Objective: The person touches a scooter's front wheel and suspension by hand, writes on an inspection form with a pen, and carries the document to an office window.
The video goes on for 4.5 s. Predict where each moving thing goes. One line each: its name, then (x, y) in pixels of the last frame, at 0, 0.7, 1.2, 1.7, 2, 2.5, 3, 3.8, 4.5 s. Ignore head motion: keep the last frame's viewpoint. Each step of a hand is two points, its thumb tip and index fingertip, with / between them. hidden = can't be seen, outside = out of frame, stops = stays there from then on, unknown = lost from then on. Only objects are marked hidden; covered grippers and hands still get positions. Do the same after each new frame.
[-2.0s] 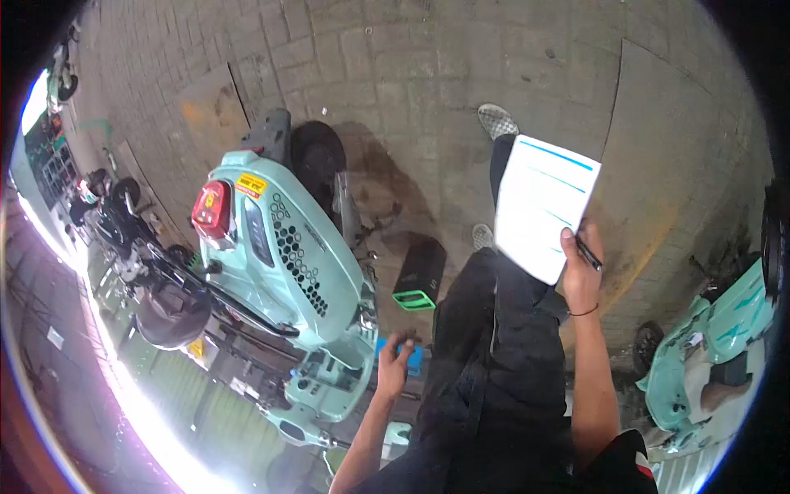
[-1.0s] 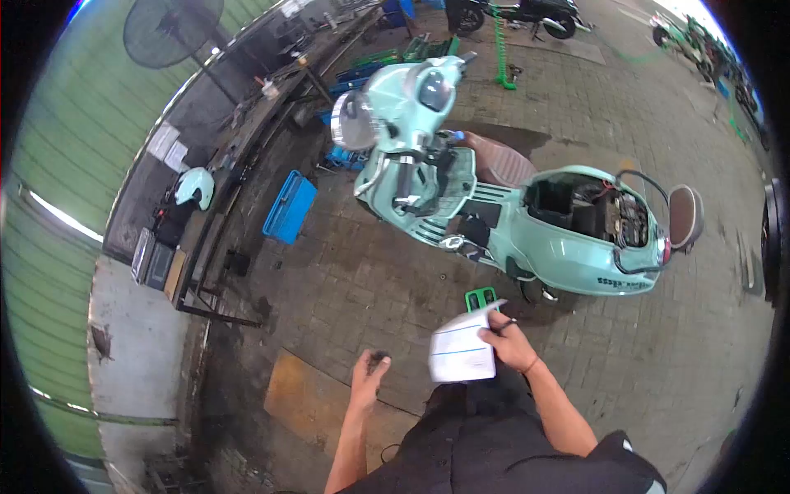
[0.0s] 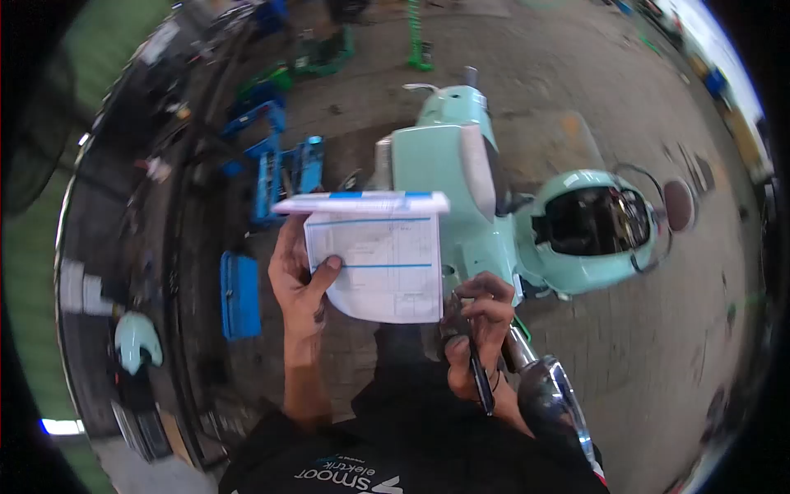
white inspection form with blue stripes: (374, 257) (403, 165) (412, 162) (412, 159) (412, 159) (411, 157) (409, 151) (414, 156) (414, 157)
black pen: (479, 374) (458, 206) (464, 207) (458, 203) (463, 201) (457, 201) (451, 197) (445, 195) (444, 196)
left hand: (340, 257)/(309, 203) (385, 191)/(375, 140) (386, 187)/(385, 138) stops
right hand: (447, 333)/(461, 301) (426, 191)/(434, 179) (436, 190)/(448, 181) (436, 193)/(447, 181) (440, 193)/(453, 183) (436, 195)/(450, 185) (432, 189)/(450, 188) (425, 190)/(435, 178) (422, 190)/(434, 180)

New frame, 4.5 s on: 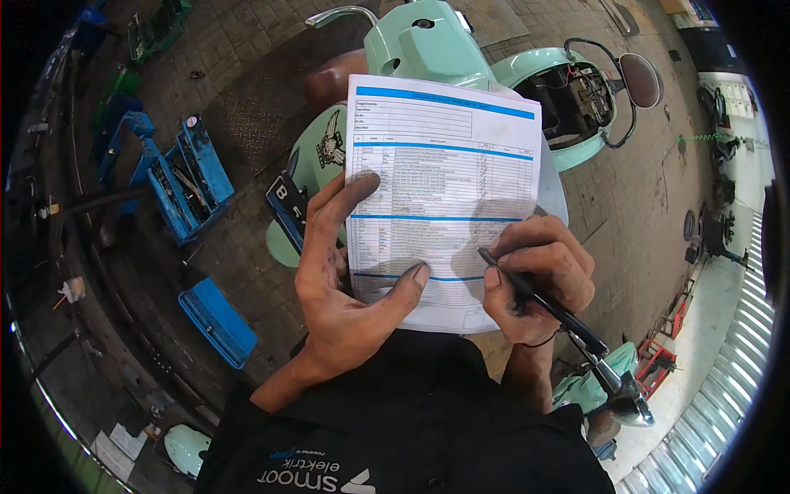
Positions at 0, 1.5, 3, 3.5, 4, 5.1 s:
right hand: (486, 273)/(509, 261) (483, 276)/(504, 263) (493, 275)/(513, 265) (500, 281)/(516, 269) (495, 280)/(511, 267) (490, 284)/(505, 270)

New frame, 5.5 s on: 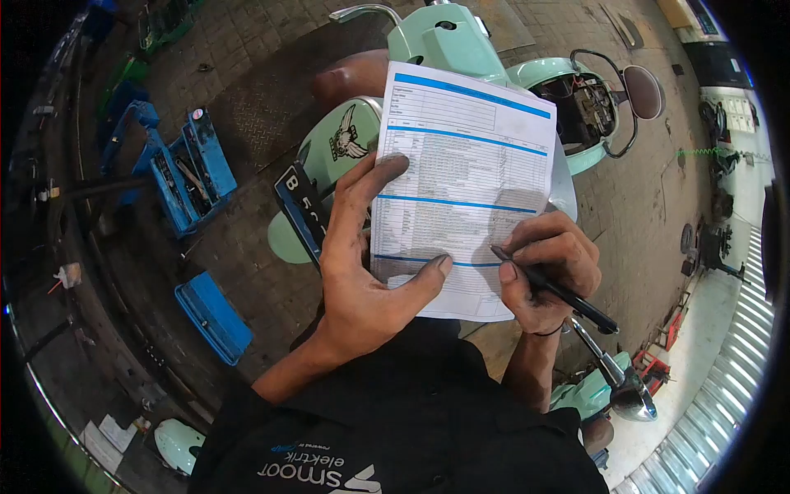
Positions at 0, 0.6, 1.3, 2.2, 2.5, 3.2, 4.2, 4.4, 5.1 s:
white inspection form with blue stripes: (462, 194) (463, 194) (408, 320) (367, 374) (344, 310) (327, 290) (355, 298) (352, 297) (336, 289)
black pen: (555, 289) (562, 299) (513, 400) (383, 389) (349, 317) (329, 306) (354, 322) (350, 321) (333, 311)
left hand: (439, 260)/(404, 159) (438, 258)/(403, 159) (387, 360)/(359, 285) (317, 376)/(319, 364) (304, 307)/(304, 296) (257, 269)/(254, 259) (288, 258)/(274, 237) stops
right hand: (502, 267)/(519, 256) (511, 276)/(531, 265) (522, 350)/(519, 323) (380, 378)/(380, 377) (352, 313)/(356, 312) (333, 297)/(337, 295) (352, 304)/(368, 306) (349, 302)/(364, 302) (336, 295)/(343, 290)

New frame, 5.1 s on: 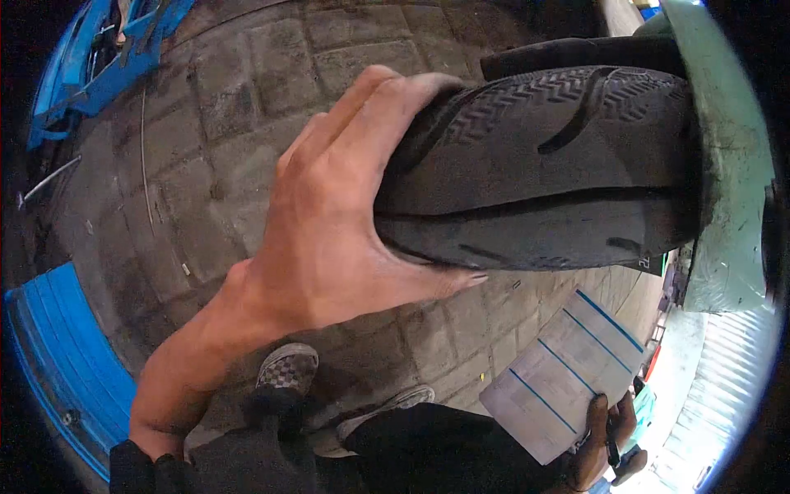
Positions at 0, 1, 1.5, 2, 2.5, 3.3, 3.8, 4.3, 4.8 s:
white inspection form with blue stripes: (564, 377) (561, 408) (572, 384) (547, 386) hidden hidden hidden hidden hidden
black pen: (611, 442) (568, 448) (563, 436) (557, 425) outside hidden hidden hidden hidden
left hand: (447, 261)/(451, 86) (326, 162)/(269, 42) (304, 198)/(235, 25) (276, 200)/(243, 100) (214, 487)/(233, 487) unknown
right hand: (601, 397)/(612, 375) (566, 432)/(568, 425) (583, 404)/(582, 403) (562, 397)/(561, 395) unknown

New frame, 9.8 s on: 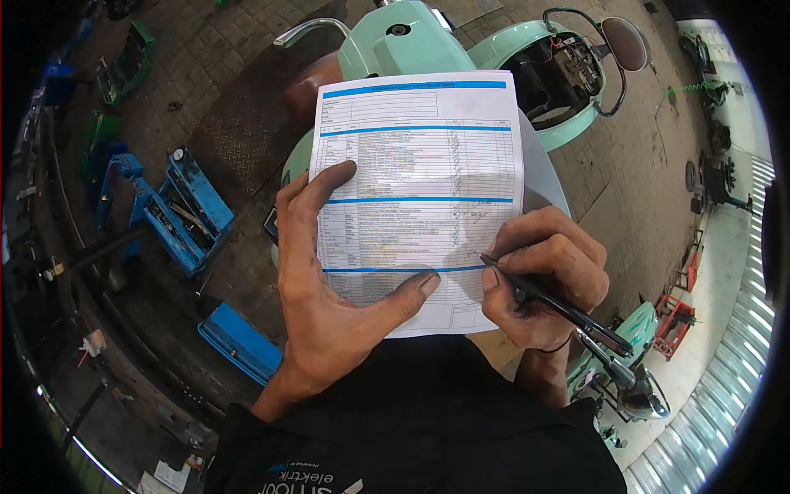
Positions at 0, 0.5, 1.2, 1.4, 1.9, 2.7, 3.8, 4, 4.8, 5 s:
black pen: (557, 304) (559, 306) (537, 309) (536, 309) (536, 309) (536, 312) (543, 302) stops
right hand: (491, 275)/(510, 265) (493, 280)/(510, 269) (462, 280)/(486, 267) (459, 279)/(486, 265) (465, 278)/(484, 267) (464, 283)/(484, 271) (474, 275)/(497, 258) (474, 274)/(497, 256) (467, 275)/(489, 253) (467, 277)/(489, 255)

